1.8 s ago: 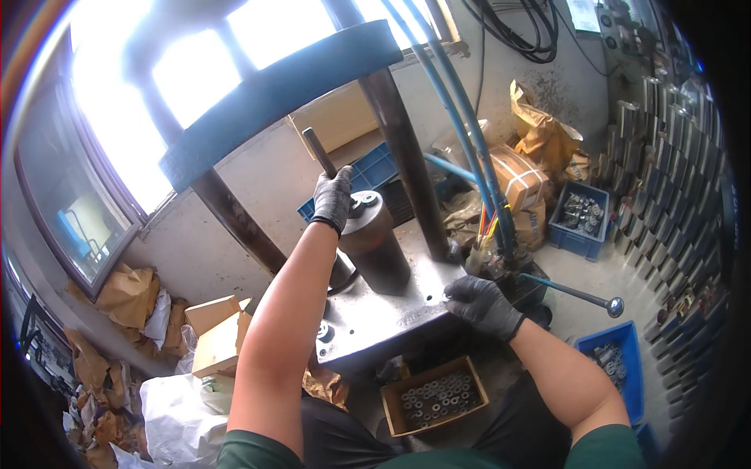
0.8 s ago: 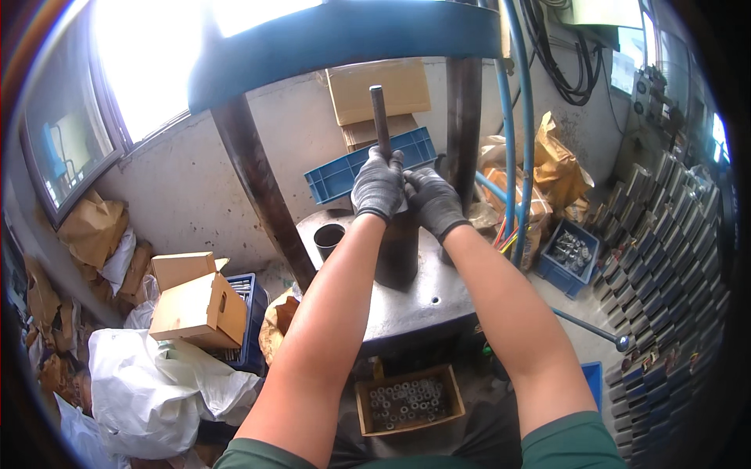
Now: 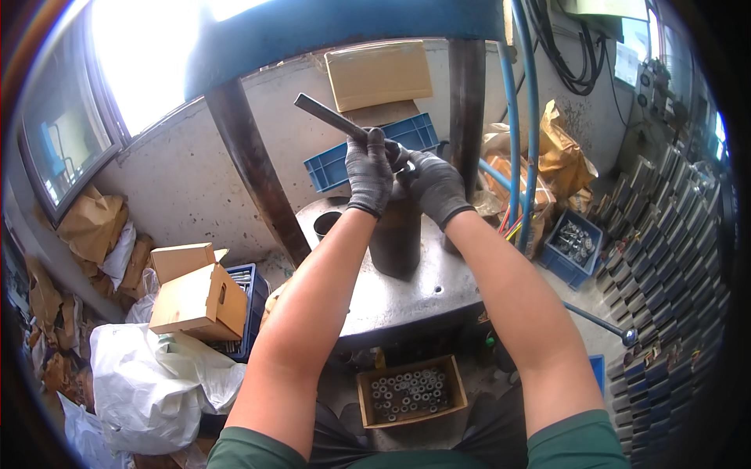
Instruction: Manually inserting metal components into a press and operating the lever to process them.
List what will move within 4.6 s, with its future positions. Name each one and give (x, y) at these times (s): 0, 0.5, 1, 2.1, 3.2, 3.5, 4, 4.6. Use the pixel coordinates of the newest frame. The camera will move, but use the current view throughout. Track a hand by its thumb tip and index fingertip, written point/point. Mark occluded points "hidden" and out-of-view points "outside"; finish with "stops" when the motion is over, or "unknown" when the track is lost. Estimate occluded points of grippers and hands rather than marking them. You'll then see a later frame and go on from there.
press lever with ball knob: (589, 317) (589, 317) (577, 310) (575, 310) (570, 322) (571, 322) (571, 326) (574, 261)
long steel sleeve tool: (331, 118) (393, 79) (390, 79) stops
steel shaft with fitted hub and bearings: (395, 154) (405, 138) stops
left hand: (376, 125)/(377, 132) (409, 114)/(399, 118) stops
right hand: (401, 171)/(407, 155) (503, 261)/(501, 254) (597, 342)/(596, 327) (595, 346)/(594, 342) (590, 369)/(588, 364) (585, 374)/(583, 362) (585, 376)/(582, 367) (602, 191)/(610, 151)

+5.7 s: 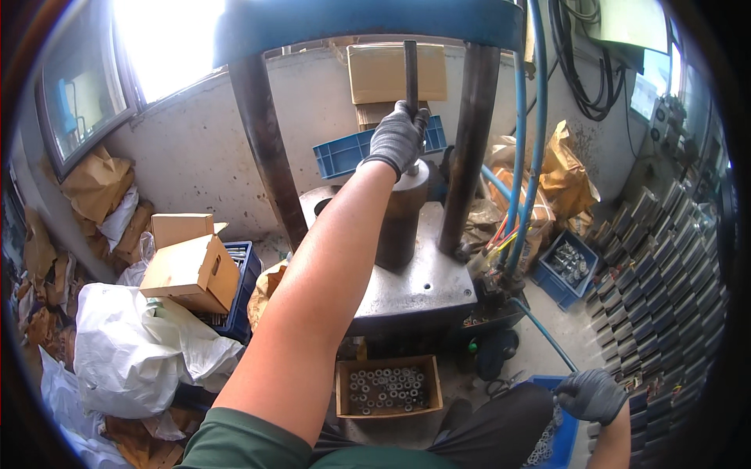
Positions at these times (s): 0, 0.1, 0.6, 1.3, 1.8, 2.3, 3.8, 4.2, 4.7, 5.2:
press lever with ball knob: (548, 338) (548, 339) (550, 336) (550, 336) (550, 336) (554, 325) (566, 324) stops
long steel sleeve tool: (412, 75) (412, 75) (410, 74) (408, 75) (407, 77) (405, 78) (379, 284) stops
steel shaft with fitted hub and bearings: (418, 131) (418, 131) (416, 132) (415, 132) (414, 135) (412, 136) (421, 336) (420, 356) (432, 377) (403, 356)
left hand: (422, 113)/(411, 113) (422, 113)/(411, 113) (422, 111)/(413, 116) (421, 114)/(411, 115) (421, 116)/(412, 116) (421, 115)/(410, 117) (404, 300)/(418, 315) (427, 360)/(424, 349) (426, 364)/(432, 346) (410, 353)/(406, 333)
right hand: (559, 399)/(559, 392) (559, 399)/(559, 392) (563, 392)/(563, 384) (564, 393)/(563, 387) (562, 393)/(561, 385) (583, 348)/(581, 340) (446, 365)/(445, 350) (450, 353)/(442, 353) (454, 341)/(426, 348) (461, 341)/(445, 342)

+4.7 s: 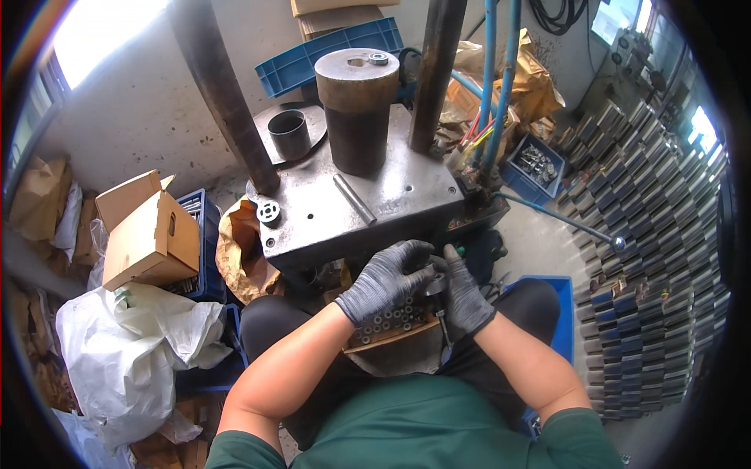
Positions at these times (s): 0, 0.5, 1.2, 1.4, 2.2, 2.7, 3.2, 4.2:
steel shaft with fitted hub and bearings: (435, 287) (401, 270) (440, 246) (461, 245) (611, 291) hidden hidden hidden
left hand: (428, 274)/(430, 252) (408, 264)/(398, 243) (345, 193)/(337, 181) (341, 196)/(332, 189) (325, 186)/(318, 189) (333, 212)/(333, 207) (320, 207)/(316, 200) (330, 211)/(324, 203)
right hand: (449, 244)/(420, 257) (457, 243)/(439, 247) (441, 268)/(435, 266) (460, 268)/(451, 263) (597, 305)/(587, 292) (546, 387)/(536, 384) (564, 415)/(549, 418) (549, 405)/(548, 405)

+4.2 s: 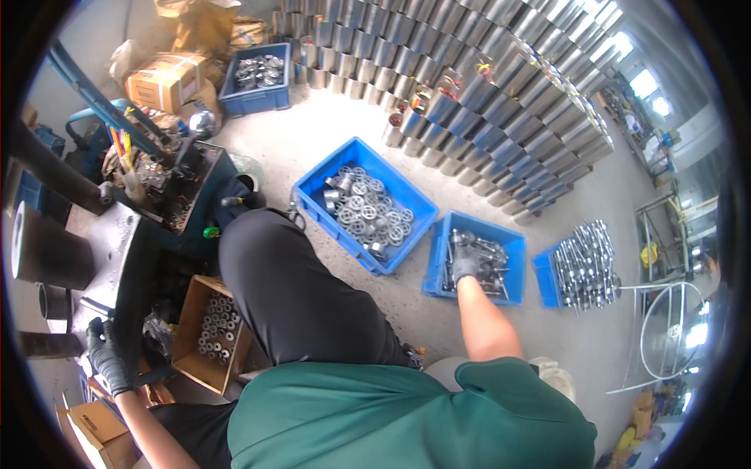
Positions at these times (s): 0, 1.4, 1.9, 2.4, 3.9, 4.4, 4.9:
left hand: (106, 322)/(103, 317) (89, 351)/(93, 352) (93, 341)/(76, 350) (95, 349)/(85, 354) (98, 358)/(95, 363) (105, 346)/(105, 347) unknown
right hand: (458, 250)/(458, 249) (237, 318)/(232, 315) (239, 324)/(239, 317) (259, 326)/(254, 315) (125, 275)/(122, 269) (120, 256)/(114, 246) (114, 241)/(113, 230)

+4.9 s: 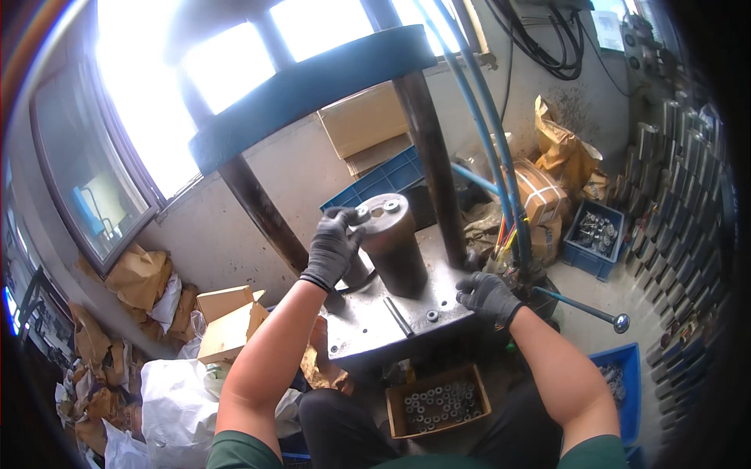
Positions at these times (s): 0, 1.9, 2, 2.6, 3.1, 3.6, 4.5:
round spoked metal hub: (359, 216) hidden hidden (373, 209) stops
thin steel shaft: hidden hidden hidden outside (254, 407) (426, 309) (447, 316)
small steel bearing: hidden hidden hidden (473, 308) (451, 295) (457, 286) (442, 307)
left hand: (362, 233)/(356, 217) outside outside outside (257, 413)/(259, 402) (421, 329)/(430, 324) (440, 339)/(448, 337)
right hand: (459, 298)/(460, 288) (493, 293)/(486, 287) (494, 293)/(487, 287) (476, 310)/(475, 304) (455, 302)/(451, 288) (461, 289)/(461, 276) (444, 294)/(437, 299)

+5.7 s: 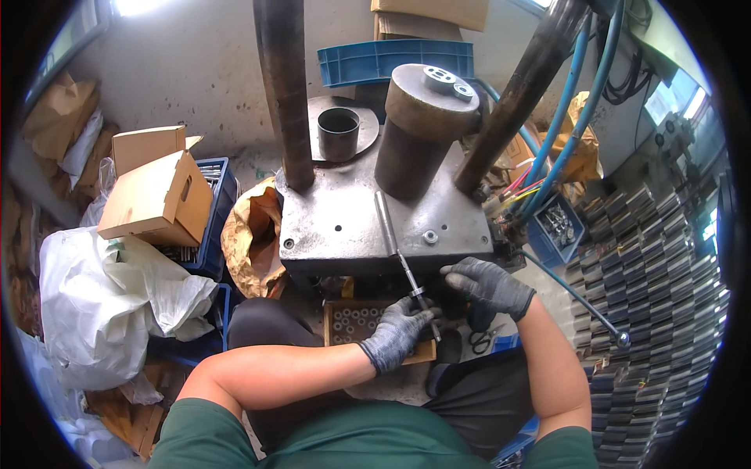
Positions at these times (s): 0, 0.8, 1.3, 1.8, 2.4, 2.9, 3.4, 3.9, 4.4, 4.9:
press lever with ball knob: (575, 295) (575, 295) (575, 295) (575, 295) (575, 295) (575, 295) (575, 295) (558, 294) (549, 305) (552, 305)
long steel sleeve tool: (386, 223) (386, 217) (364, 181) outside outside outside (433, 2) (450, 4) (456, 0) (456, 0)
thin steel shaft: (418, 293) (402, 275) (391, 232) (404, 48) (413, 56) (415, 50) (432, 59) (441, 59) stops
small steel bearing: (418, 292) (399, 265) (386, 220) (392, 28) (413, 35) (418, 34) (435, 42) (445, 43) stops
left hand: (433, 312)/(432, 302) (415, 289)/(411, 282) (405, 235)/(393, 198) (407, 36)/(399, 21) (419, 50)/(419, 35) (430, 44)/(428, 51) (446, 52)/(439, 52) (452, 57)/(445, 54) stops
right hand: (452, 282)/(447, 272) (452, 300)/(445, 289) (434, 293)/(431, 285) (413, 293)/(408, 287) (418, 295)/(411, 287) (423, 296)/(417, 286) (527, 296)/(527, 283) (564, 355)/(568, 344) (552, 364)/(556, 359) (557, 360)/(560, 356)

